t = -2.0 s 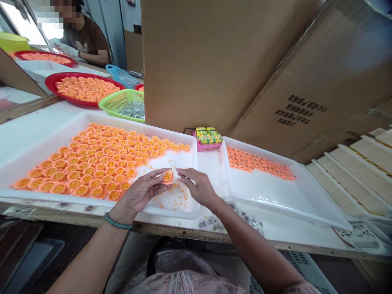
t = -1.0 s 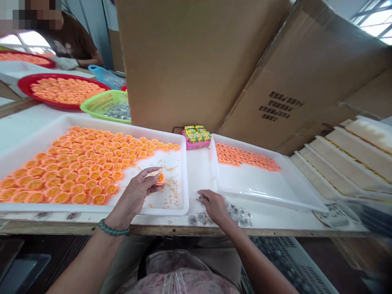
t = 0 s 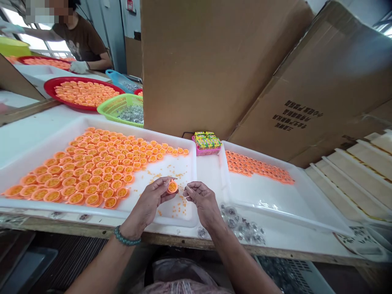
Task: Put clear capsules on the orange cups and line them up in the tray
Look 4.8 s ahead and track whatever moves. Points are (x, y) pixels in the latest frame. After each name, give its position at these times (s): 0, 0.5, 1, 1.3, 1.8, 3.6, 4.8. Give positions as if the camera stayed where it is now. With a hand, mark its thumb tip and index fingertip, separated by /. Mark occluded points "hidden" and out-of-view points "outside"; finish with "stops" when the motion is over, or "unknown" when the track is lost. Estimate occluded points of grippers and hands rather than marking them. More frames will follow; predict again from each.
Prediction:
orange cup: (172, 187) (170, 184) (167, 184) (167, 185) (170, 186) (260, 175) hidden
clear capsule: (183, 192) (171, 182) (168, 182) (168, 183) (171, 184) hidden hidden
left hand: (171, 181)/(174, 179) (169, 180)/(171, 179) (173, 186)/(170, 183) (173, 185)/(169, 184) (175, 189)/(171, 183) (180, 197)/(177, 191) (179, 190)/(181, 186)
right hand: (189, 188)/(189, 186) (172, 183)/(173, 183) (173, 187)/(173, 186) (172, 187)/(173, 187) (177, 188)/(176, 187) (263, 169)/(266, 168) (177, 158)/(174, 152)

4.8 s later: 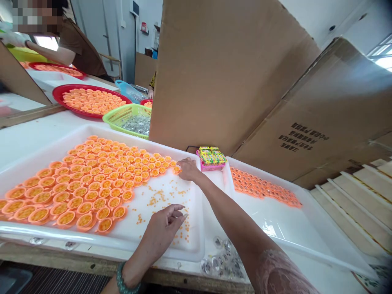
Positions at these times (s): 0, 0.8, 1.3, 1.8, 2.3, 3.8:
orange cup: (177, 169) (167, 204) (171, 203) (174, 208) (172, 205) (176, 213)
left hand: (185, 215)/(185, 209) (169, 200)/(168, 191) (173, 202)/(168, 191) (171, 199)/(176, 200) (170, 201)/(173, 195) (173, 198)/(178, 202)
right hand: (180, 173)/(177, 166) (175, 212)/(166, 203) (183, 219)/(173, 208) (182, 210)/(173, 206) (178, 215)/(176, 217) (211, 238)/(208, 240)

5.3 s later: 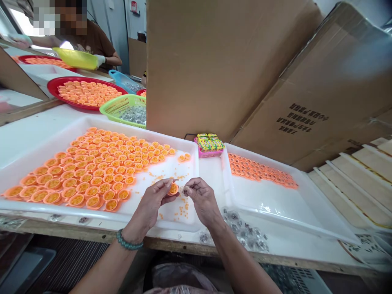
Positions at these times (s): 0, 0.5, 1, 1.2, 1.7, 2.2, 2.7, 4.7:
orange cup: (173, 189) (173, 189) (173, 189) (173, 189) (173, 191) (173, 188) (174, 189) (241, 185)
clear capsule: (183, 192) (184, 193) (185, 191) (180, 188) (178, 184) (175, 185) (175, 186) (241, 183)
left hand: (173, 183)/(176, 182) (174, 183)/(176, 181) (173, 184)/(175, 181) (174, 184)/(176, 181) (174, 182)/(178, 185) (180, 190)/(182, 182) (181, 190)/(182, 183) (183, 194)/(179, 187)
right hand: (187, 190)/(188, 186) (188, 190)/(187, 180) (189, 190)/(188, 185) (184, 192)/(182, 184) (182, 190)/(180, 184) (179, 194)/(177, 178) (180, 195)/(177, 181) (241, 172)/(243, 179)

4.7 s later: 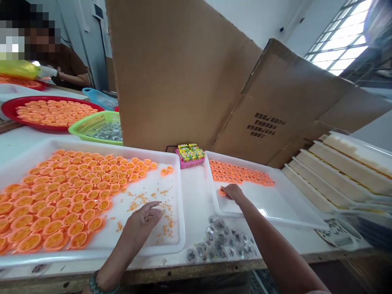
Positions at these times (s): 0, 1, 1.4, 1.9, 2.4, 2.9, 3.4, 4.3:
orange cup: hidden (157, 190) (150, 205) (150, 203) (149, 202) (151, 206) (151, 211) (151, 210)
left hand: (163, 212)/(161, 203) (145, 201)/(144, 193) (149, 204)/(153, 198) (149, 203)/(153, 195) (149, 204)/(150, 195) (149, 203)/(151, 199) (153, 205)/(151, 204) (149, 200)/(150, 204)
right hand: (222, 178)/(225, 185) (155, 195)/(156, 189) (154, 208)/(147, 200) (155, 205)/(145, 198) (167, 216)/(153, 208) (173, 218)/(163, 212) (206, 231)/(202, 231) (195, 233)/(188, 224)

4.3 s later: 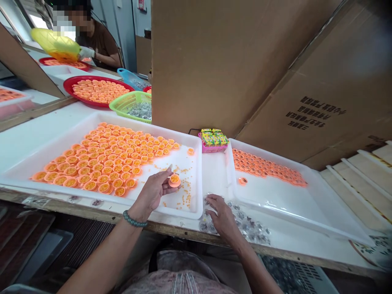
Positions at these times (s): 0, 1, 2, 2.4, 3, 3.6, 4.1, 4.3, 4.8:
left hand: (174, 171)/(174, 175) (175, 173)/(177, 174) (179, 181)/(181, 178) (178, 181)/(182, 178) (177, 180)/(181, 178) (177, 181)/(180, 178) (175, 179)/(177, 175) (174, 176)/(176, 174) (176, 178)/(176, 176)
right hand: (210, 209)/(205, 200) (216, 207)/(208, 198) (184, 181)/(176, 180) (182, 182)/(177, 183) (182, 179)/(178, 180) (182, 181)/(180, 180) (219, 185)/(214, 185) (210, 196)/(208, 197) (214, 192)/(214, 195)

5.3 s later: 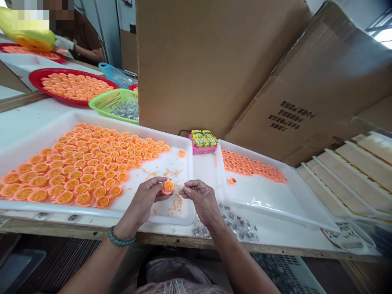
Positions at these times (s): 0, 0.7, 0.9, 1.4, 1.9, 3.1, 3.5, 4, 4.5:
clear capsule: (179, 190) (173, 182) (170, 183) (168, 188) (169, 185) (166, 184) (167, 183) (164, 183) (172, 189)
left hand: (168, 182)/(169, 181) (169, 181)/(171, 179) (170, 182)/(172, 180) (170, 183)/(172, 180) (173, 187)/(173, 182) (172, 188)/(169, 182) (173, 188)/(170, 181) (171, 187)/(170, 183) (176, 193)/(167, 177)
right hand: (186, 189)/(187, 185) (172, 184)/(174, 181) (169, 184)/(172, 183) (169, 184)/(171, 185) (174, 185)/(172, 184) (171, 194)/(168, 182) (172, 193)/(170, 180) (170, 194)/(167, 180) (170, 189)/(169, 188)

